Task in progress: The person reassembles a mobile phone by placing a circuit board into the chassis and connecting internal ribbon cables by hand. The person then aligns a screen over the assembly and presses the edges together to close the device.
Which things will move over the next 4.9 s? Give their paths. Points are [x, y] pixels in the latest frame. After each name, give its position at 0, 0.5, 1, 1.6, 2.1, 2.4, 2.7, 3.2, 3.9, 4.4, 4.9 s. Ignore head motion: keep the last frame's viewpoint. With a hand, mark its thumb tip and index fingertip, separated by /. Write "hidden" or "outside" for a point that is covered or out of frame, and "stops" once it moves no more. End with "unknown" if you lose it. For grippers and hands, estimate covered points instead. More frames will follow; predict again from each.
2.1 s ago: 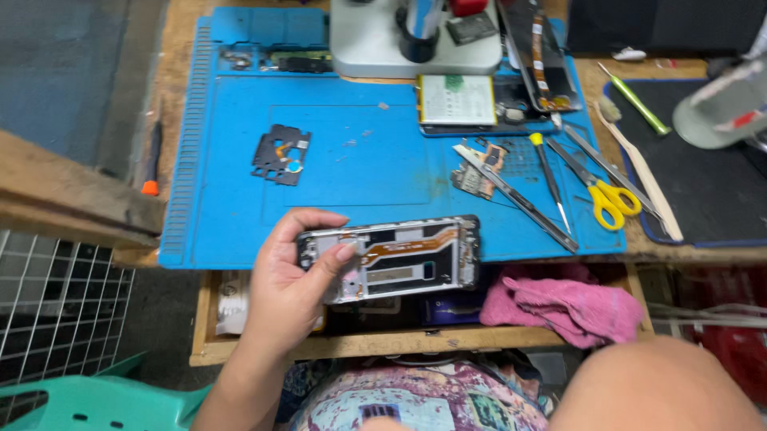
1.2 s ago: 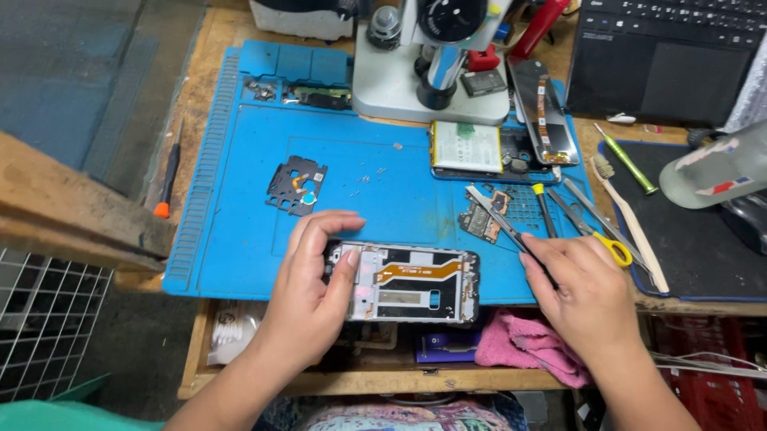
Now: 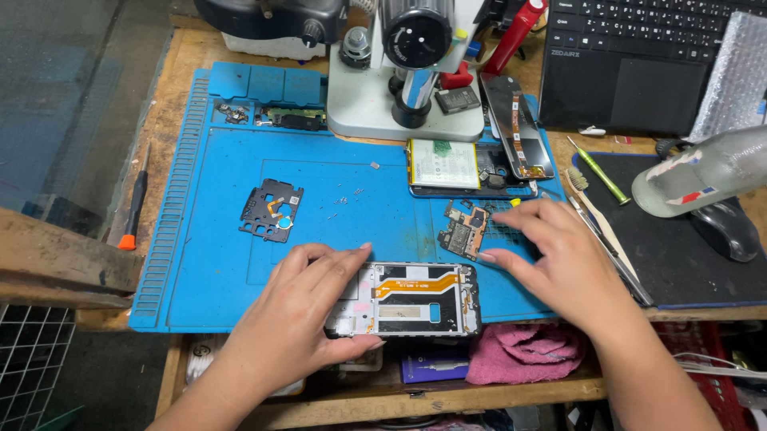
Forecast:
phone main circuit board: [465, 230] [466, 229] [472, 246] [433, 295] [455, 294] [457, 294] [453, 295] [414, 319] [410, 312] [399, 304] [396, 309]
left hand: [375, 345]/[364, 246] [376, 356]/[350, 233] [322, 313]/[296, 304] [342, 352]/[332, 243] [372, 346]/[357, 244] [374, 348]/[359, 244] [375, 348]/[358, 245] [372, 351]/[355, 242] [372, 349]/[352, 239] [373, 346]/[352, 239] [366, 345]/[352, 244]
right hand: [489, 259]/[502, 222] [475, 255]/[496, 207] [515, 258]/[517, 242] [471, 340]/[456, 314] [471, 346]/[473, 261] [465, 341]/[460, 263] [460, 342]/[463, 264] [427, 364]/[467, 293] [428, 360]/[463, 278] [422, 356]/[420, 296] [437, 348]/[416, 300]

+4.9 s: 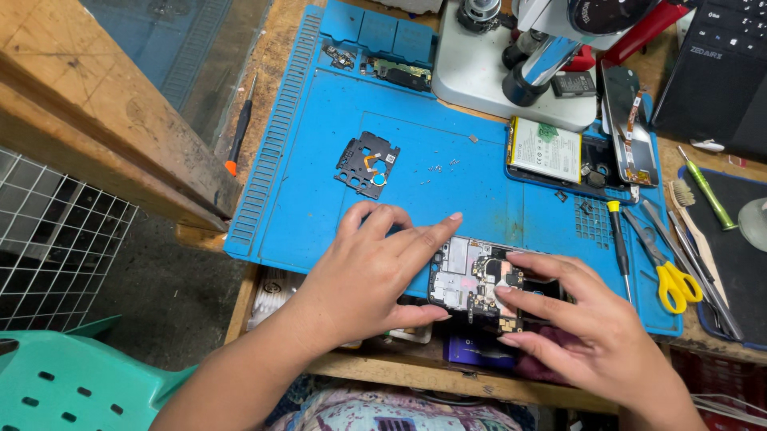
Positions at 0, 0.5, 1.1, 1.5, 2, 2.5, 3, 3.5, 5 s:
phone main circuit board: [496, 291] [490, 268] [461, 274] stops
left hand: [441, 320]/[454, 216] [444, 320]/[454, 212] [443, 321]/[456, 212] [445, 320]/[458, 212] [445, 321]/[453, 249] [443, 317]/[450, 250] [447, 317]/[454, 249] [446, 320]/[458, 235] [449, 319]/[459, 219]
right hand: [512, 338]/[503, 286] [501, 316]/[498, 279] [477, 324]/[467, 287] [477, 322]/[463, 287] [477, 321]/[461, 287] [482, 317]/[461, 288] [482, 303]/[486, 240] [472, 298]/[485, 241] [477, 287]/[477, 242]

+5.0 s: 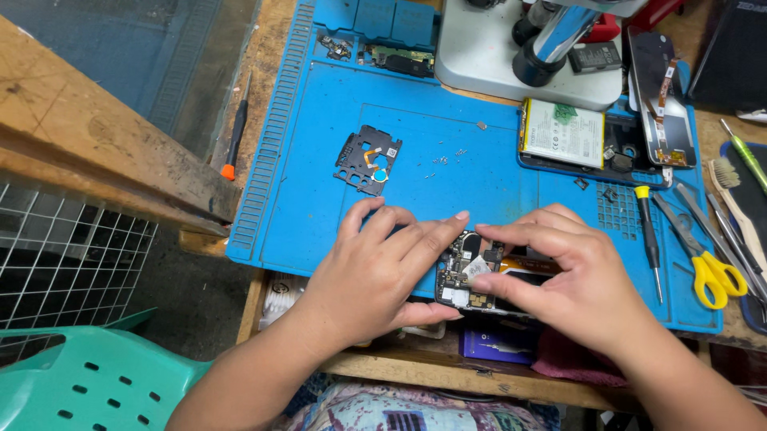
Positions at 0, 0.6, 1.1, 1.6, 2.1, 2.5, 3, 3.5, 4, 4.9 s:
left hand: [453, 318]/[460, 213] [454, 318]/[463, 213] [453, 317]/[464, 214] [450, 320]/[460, 227] [450, 321]/[455, 270] [451, 318]/[452, 269] [453, 320]/[463, 246] stops
right hand: [483, 283]/[483, 236] [473, 290]/[481, 237] [468, 294]/[478, 233] [466, 296]/[472, 234] [469, 293]/[474, 236] [491, 341]/[493, 238] [483, 327]/[492, 238] [484, 318]/[484, 241] [483, 323]/[480, 256] [481, 322]/[481, 247]

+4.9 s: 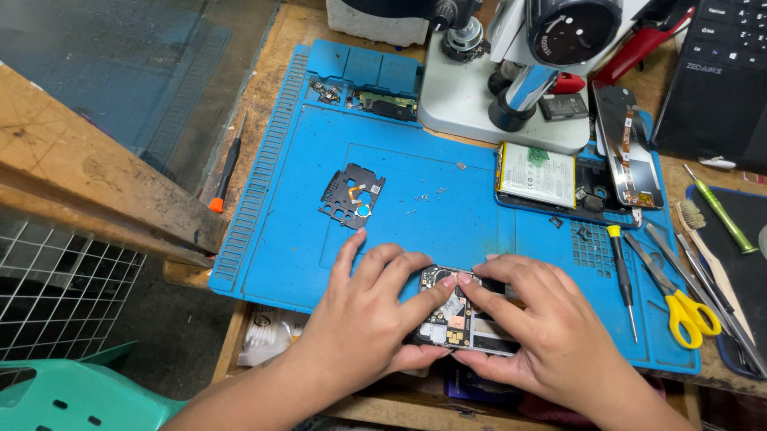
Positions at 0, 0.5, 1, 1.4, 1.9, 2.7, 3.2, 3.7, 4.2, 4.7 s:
left hand: [439, 351]/[449, 280] [439, 353]/[449, 285] [444, 350]/[453, 283] [441, 345]/[447, 277] [444, 349]/[451, 275] [473, 359]/[455, 300] [477, 353]/[459, 295] [478, 358]/[457, 304] [481, 361]/[457, 305] [464, 354]/[457, 301]
right hand: [463, 355]/[461, 280] [493, 374]/[504, 265] [479, 366]/[478, 292] [476, 351]/[471, 291] [471, 351]/[451, 324] [573, 300]/[570, 286] [536, 297]/[542, 286] [522, 294]/[531, 282] [518, 284]/[529, 280] [514, 299]/[504, 277]

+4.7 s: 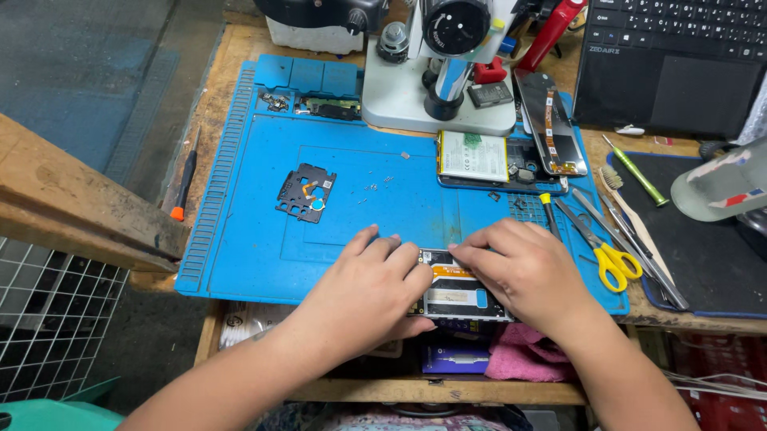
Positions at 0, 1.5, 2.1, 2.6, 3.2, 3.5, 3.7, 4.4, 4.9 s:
black phone screen with silver back: hidden hidden hidden hidden hidden hidden hidden outside [712, 4]
left hand: [425, 327]/[414, 279] [407, 327]/[399, 279] [406, 329]/[404, 274] [406, 334]/[407, 275] [404, 335]/[403, 274] [403, 336]/[401, 277] [403, 335]/[403, 276] [401, 333]/[401, 275] [401, 328]/[400, 270]
right hand: [464, 271]/[453, 252] [466, 264]/[453, 242] [619, 38]/[626, 21] outside outside outside outside outside [706, 67]/[695, 62]

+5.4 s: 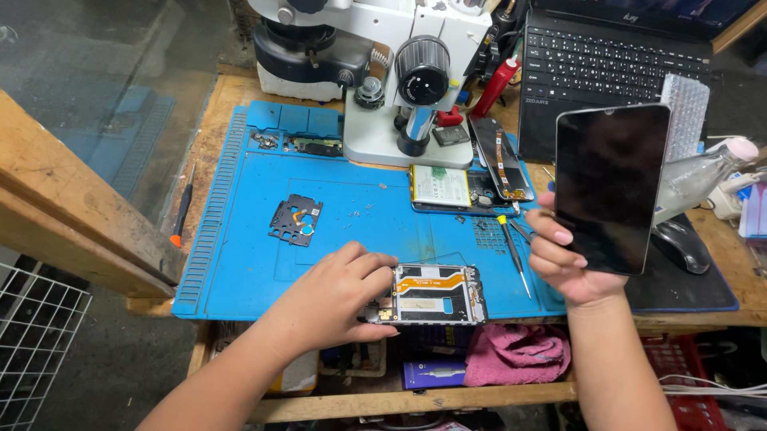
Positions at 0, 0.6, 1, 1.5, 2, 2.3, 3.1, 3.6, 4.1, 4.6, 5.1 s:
phone chassis with orange ribbon cable: [419, 295] [420, 293] [420, 294] [419, 293] [418, 294] [423, 294] [436, 270] [426, 261] [421, 264] stops
black phone screen with silver back: [609, 189] [600, 206] [622, 200] [627, 204] [617, 189] [595, 190] [613, 202] [596, 225] [579, 248] [500, 277] [477, 272]
left hand: [389, 335]/[386, 282] [389, 334]/[386, 280] [391, 333]/[386, 280] [389, 334]/[385, 281] [380, 342]/[392, 258] [376, 332]/[381, 285] [371, 282]/[387, 261] [384, 271]/[385, 255] stops
right hand: [602, 206]/[546, 202] [594, 220]/[538, 211] [618, 211]/[560, 194] [610, 208]/[584, 197] [625, 213]/[596, 214] [600, 213]/[590, 203] [642, 248]/[591, 189] [606, 278]/[594, 188] [543, 297]/[557, 204] [496, 299]/[504, 231] [480, 289]/[485, 235]

